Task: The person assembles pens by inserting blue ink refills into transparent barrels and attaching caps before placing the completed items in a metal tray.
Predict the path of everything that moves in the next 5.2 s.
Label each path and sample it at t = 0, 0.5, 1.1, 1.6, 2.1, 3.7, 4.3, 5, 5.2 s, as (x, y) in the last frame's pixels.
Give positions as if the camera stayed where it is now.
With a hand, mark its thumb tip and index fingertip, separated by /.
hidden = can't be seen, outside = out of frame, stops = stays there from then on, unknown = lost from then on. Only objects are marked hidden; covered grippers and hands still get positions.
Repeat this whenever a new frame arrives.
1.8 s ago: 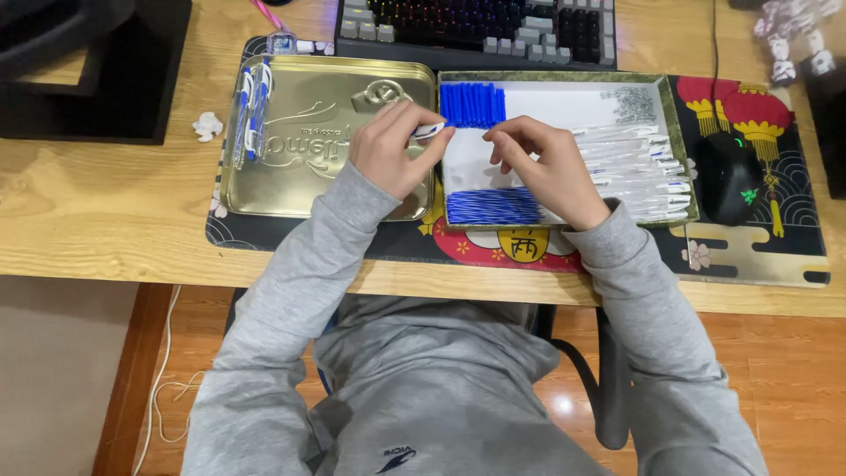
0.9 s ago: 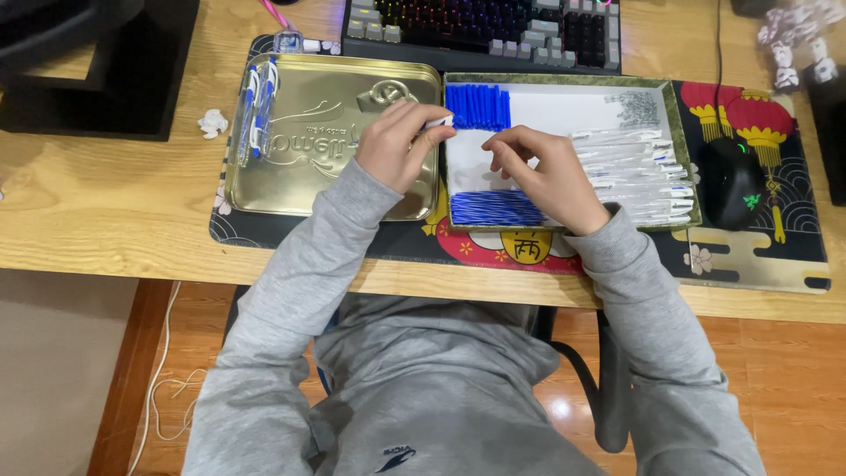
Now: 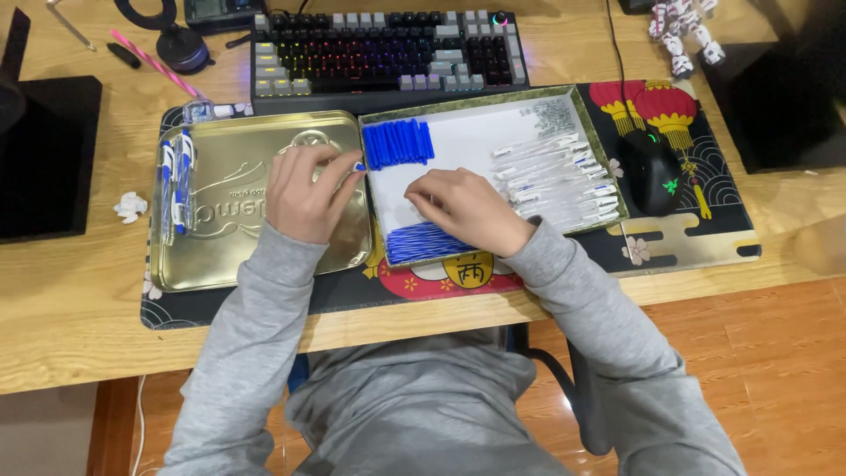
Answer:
assembled blue and white pen: (352, 168) (343, 165) (264, 175) (252, 171) (206, 177) (207, 185) stops
clear pen barrel with white clip: hidden hidden hidden hidden hidden hidden hidden (515, 165) (453, 158)
left hand: (357, 164)/(359, 152) (346, 165)/(347, 153) (242, 209)/(238, 204) (247, 207)/(244, 205) (233, 210)/(219, 207) (502, 388)/(523, 398) (443, 202)/(445, 207) (438, 186)/(438, 151) (419, 174)/(429, 164)
right hand: (413, 196)/(407, 195) (413, 200)/(410, 202) (414, 202)/(409, 202) (407, 204)/(407, 207) (404, 211)/(403, 208) (482, 210)/(473, 212) (532, 196)/(532, 182) (490, 175)/(482, 163) (470, 153)/(458, 138)

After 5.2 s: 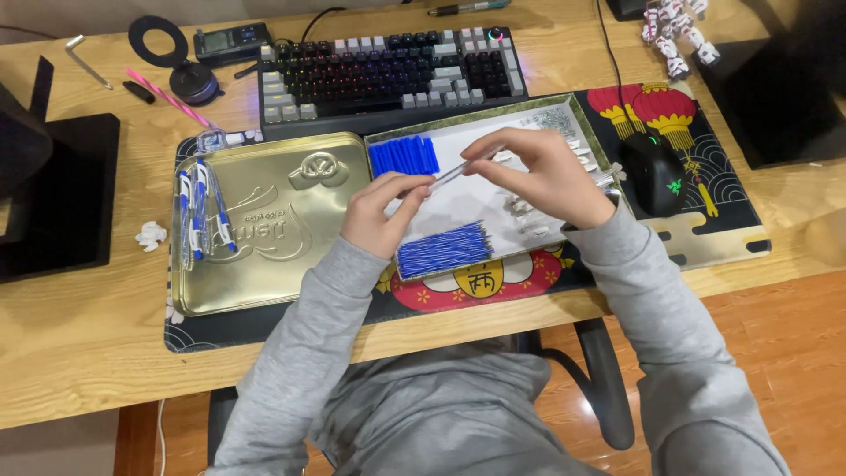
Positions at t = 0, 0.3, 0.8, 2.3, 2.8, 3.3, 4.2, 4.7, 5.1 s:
clear pen barrel with white clip: (456, 172) (420, 145) (404, 153) (401, 195) (403, 197) (408, 197) (414, 204) (400, 193) (400, 194)
small metal spring: hidden hidden hidden (546, 103) (461, 169) (432, 186) (432, 195) hidden hidden
left hand: (424, 190)/(434, 179) (389, 166)/(387, 148) (370, 159)/(339, 125) (414, 190)/(416, 167) (422, 193)/(423, 183) (425, 193)/(427, 186) (434, 201)/(437, 190) (418, 187)/(417, 171) (420, 191)/(419, 177)
right hand: (473, 167)/(460, 153) (496, 149)/(493, 132) (543, 138)/(546, 134) (543, 130)/(551, 118) (465, 173)/(455, 160) (441, 190)/(428, 182) (434, 193)/(439, 192) (434, 248)/(440, 240) (439, 242)/(442, 239)

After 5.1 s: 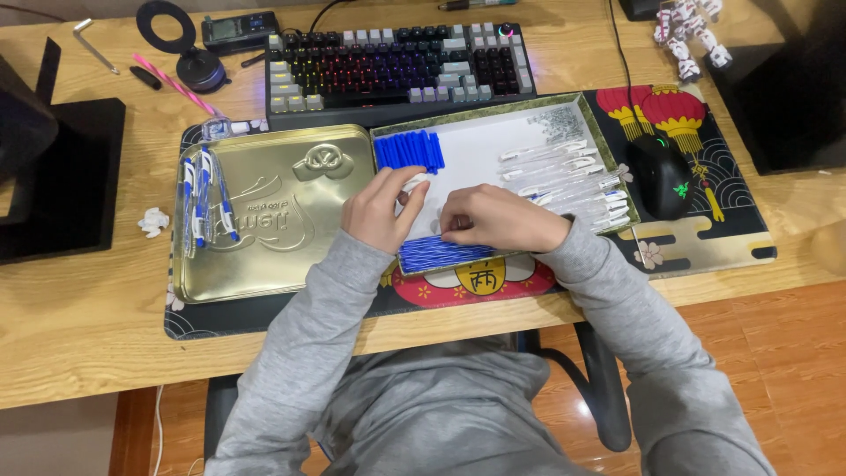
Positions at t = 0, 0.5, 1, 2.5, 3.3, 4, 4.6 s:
clear pen barrel with white clip: (407, 189) (406, 186) (387, 174) (415, 191) (403, 183) (407, 189) (409, 186)
blue ink refill: (436, 239) (456, 185) (449, 172) (487, 140) hidden hidden hidden
blue pen cap: hidden hidden hidden hidden (437, 148) (462, 160) (461, 159)
left hand: (427, 187)/(426, 172) (418, 183)/(427, 168) (404, 169)/(406, 147) (431, 188)/(438, 175) (417, 174)/(424, 162) (424, 181)/(428, 170) (427, 183)/(429, 172)
right hand: (444, 239)/(447, 236) (459, 187)/(452, 181) (460, 176)/(451, 165) (464, 162)/(459, 151) (451, 179)/(434, 151) (474, 180)/(469, 178) (461, 161)/(453, 152)

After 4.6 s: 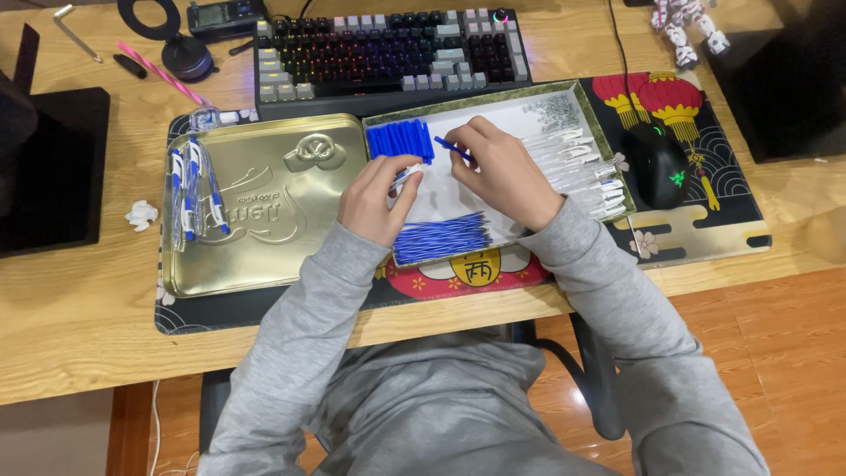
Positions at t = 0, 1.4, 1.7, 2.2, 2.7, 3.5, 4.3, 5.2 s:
clear pen barrel with white clip: (402, 177) (395, 177) (396, 178) (395, 174) (392, 175) (387, 168) (235, 123) (201, 145)
blue pen cap: (455, 149) (428, 159) (426, 161) (416, 160) (404, 162) (408, 152) (269, 110) hidden
left hand: (420, 174)/(422, 162) (415, 169)/(415, 162) (416, 170)/(417, 164) (413, 166)/(408, 156) (414, 172)/(403, 159) (407, 170)/(401, 146) (277, 132)/(264, 109) (253, 173)/(254, 167)
right hand: (455, 152)/(447, 142) (442, 160)/(435, 147) (438, 159)/(434, 148) (426, 176)/(409, 147) (433, 200)/(399, 151) (433, 172)/(404, 142) (438, 170)/(408, 134) (432, 180)/(405, 146)

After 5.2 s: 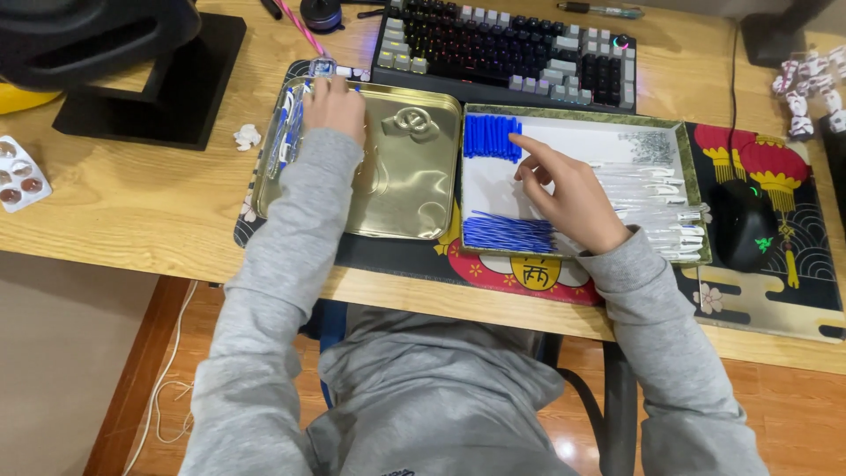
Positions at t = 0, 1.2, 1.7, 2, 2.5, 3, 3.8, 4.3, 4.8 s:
clear pen barrel with white clip: (317, 90) (314, 127) stops
clear pen barrel with white clip: hidden hidden (627, 163) (627, 164) (631, 129) (522, 173) (502, 158) (508, 165) (511, 166)
left hand: (349, 128)/(352, 123) (418, 90)/(435, 80) (455, 131)/(473, 133) (457, 133)/(475, 134) (474, 133)/(490, 125) (533, 180)/(543, 160) (511, 158)/(516, 153) (514, 168)/(515, 164) (517, 169)/(519, 163)
right hand: (526, 175)/(510, 136) (570, 184)/(572, 168) (623, 159)/(620, 151) (621, 166)/(618, 158) (622, 127)/(626, 118) (541, 176)/(533, 166) (637, 166)/(640, 167) (642, 161)/(642, 165) (660, 150)/(648, 152)

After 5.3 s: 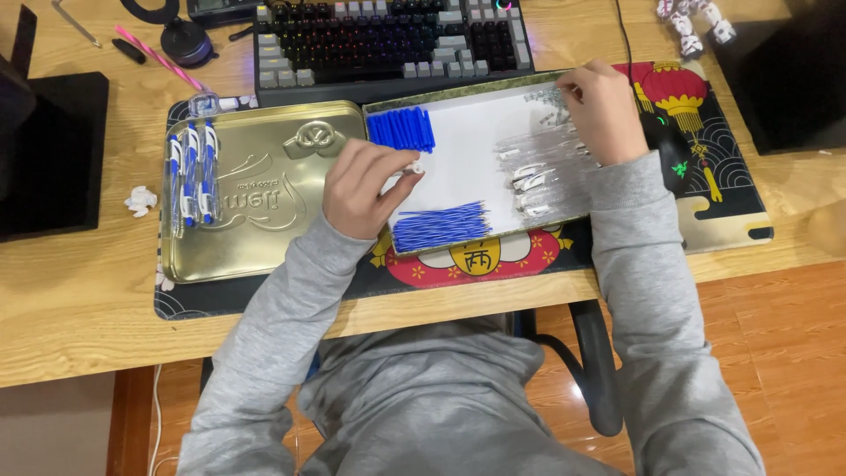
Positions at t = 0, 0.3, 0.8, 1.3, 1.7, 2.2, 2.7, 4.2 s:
clear pen barrel with white clip: (410, 169) (405, 164) (418, 174) (415, 176) (416, 176) (417, 182) (418, 184) (407, 167)
small metal spring: (560, 87) (480, 119) (444, 161) (437, 172) (440, 161) (440, 173) (441, 176) hidden
left hand: (418, 168)/(414, 158) (421, 167)/(406, 153) (430, 181)/(436, 169) (425, 177)/(433, 160) (426, 177)/(433, 167) (428, 184)/(433, 174) (434, 184)/(438, 176) (401, 169)/(424, 154)
right hand: (570, 91)/(560, 87) (492, 120)/(480, 115) (453, 159)/(446, 152) (445, 177)/(436, 166) (448, 160)/(443, 153) (441, 171)/(439, 156) (439, 183)/(436, 159) (463, 148)/(458, 146)

